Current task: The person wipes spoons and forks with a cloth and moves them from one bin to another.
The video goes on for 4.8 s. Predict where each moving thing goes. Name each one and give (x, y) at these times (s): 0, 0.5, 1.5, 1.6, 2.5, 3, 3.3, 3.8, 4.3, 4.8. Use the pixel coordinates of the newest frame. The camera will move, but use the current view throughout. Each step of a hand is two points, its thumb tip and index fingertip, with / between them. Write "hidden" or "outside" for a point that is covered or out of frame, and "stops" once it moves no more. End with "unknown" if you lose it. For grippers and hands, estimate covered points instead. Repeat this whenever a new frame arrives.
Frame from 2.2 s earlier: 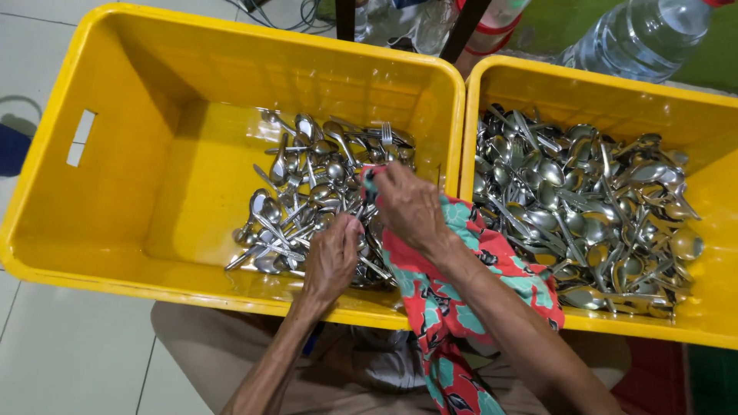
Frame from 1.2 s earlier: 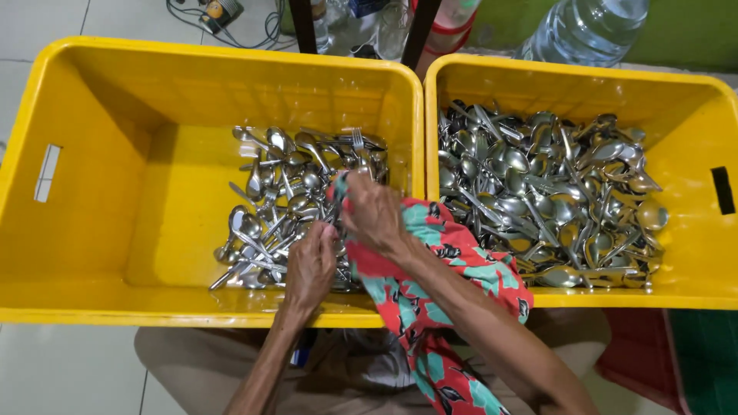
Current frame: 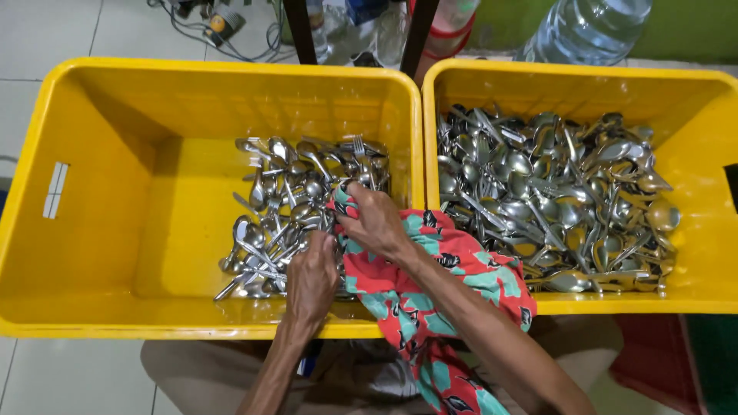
metal spoon: (332, 219) (329, 216) (324, 204) (321, 204) (229, 211) (212, 206) (278, 188) (323, 204) (326, 205) (324, 213)
left hand: (329, 238)/(329, 245) (327, 235)/(331, 244) (315, 235)/(328, 244) (310, 233)/(323, 239) (224, 224)/(229, 228) (213, 219)/(206, 220) (262, 212)/(272, 218) (310, 232)/(325, 238) stops
right hand: (345, 206)/(354, 201) (349, 208)/(350, 197) (357, 184)/(365, 182) (351, 182)/(359, 183) (359, 163)/(370, 173) (351, 170)/(360, 175) (355, 174)/(362, 171) (361, 181)/(357, 169) (354, 189)/(350, 176) (344, 204)/(332, 191)

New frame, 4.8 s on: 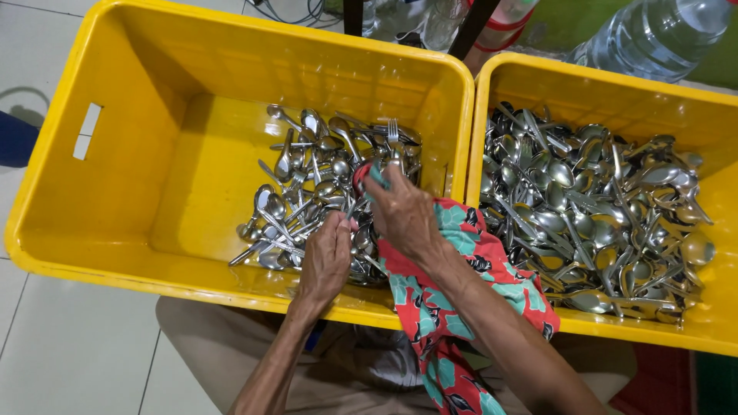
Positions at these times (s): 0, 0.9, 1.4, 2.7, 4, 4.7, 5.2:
metal spoon: (355, 202) (352, 204) (356, 194) (341, 201) (359, 195) (344, 201) (366, 177)
left hand: (342, 222)/(352, 233) (342, 223)/(350, 236) (337, 225)/(350, 234) (332, 222)/(337, 238) (346, 227)/(346, 228) (341, 225)/(345, 230) (364, 212)/(369, 224)
right hand: (378, 196)/(367, 180) (380, 193)/(363, 180) (390, 186)/(385, 170) (357, 202)/(357, 183) (378, 165)/(378, 165) (349, 202)/(349, 191) (375, 182)/(362, 190)

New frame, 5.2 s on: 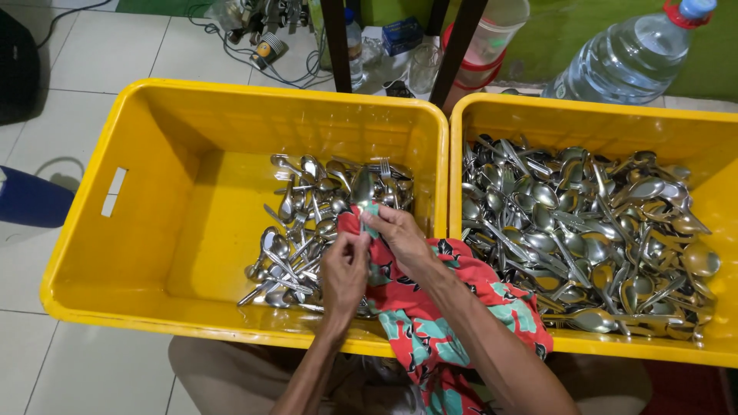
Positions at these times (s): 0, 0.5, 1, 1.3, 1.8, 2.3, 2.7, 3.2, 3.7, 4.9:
metal spoon: (363, 205) (359, 231) (343, 220) (327, 212) (322, 206) (336, 219) (333, 225) (351, 222) (347, 236) (314, 225)
left hand: (362, 237)/(368, 249) (322, 187)/(340, 192) (332, 191)/(348, 195) (313, 186)/(331, 199) (332, 205)/(349, 209) (334, 236)/(345, 250) (326, 245)/(346, 250) (347, 256)/(354, 247) (330, 203)/(349, 205) (307, 225)/(326, 229)
right hand: (371, 210)/(361, 218) (357, 216)/(358, 223) (352, 228)/(359, 245) (346, 232)/(353, 250) (348, 234)/(348, 248) (364, 216)/(368, 212) (374, 195)/(377, 194) (353, 210)/(356, 208) (347, 235)/(342, 243) (368, 214)/(367, 201)

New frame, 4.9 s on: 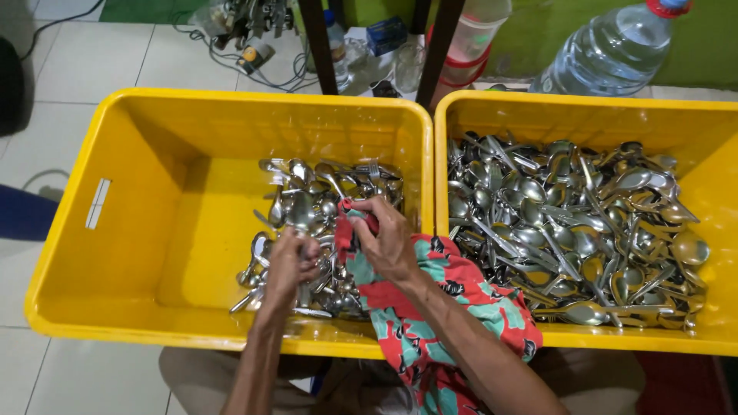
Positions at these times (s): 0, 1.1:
metal spoon: (301, 231) (479, 174)
left hand: (294, 230)/(313, 234) (377, 196)/(369, 150)
right hand: (354, 217)/(353, 204) (347, 251)/(344, 242)

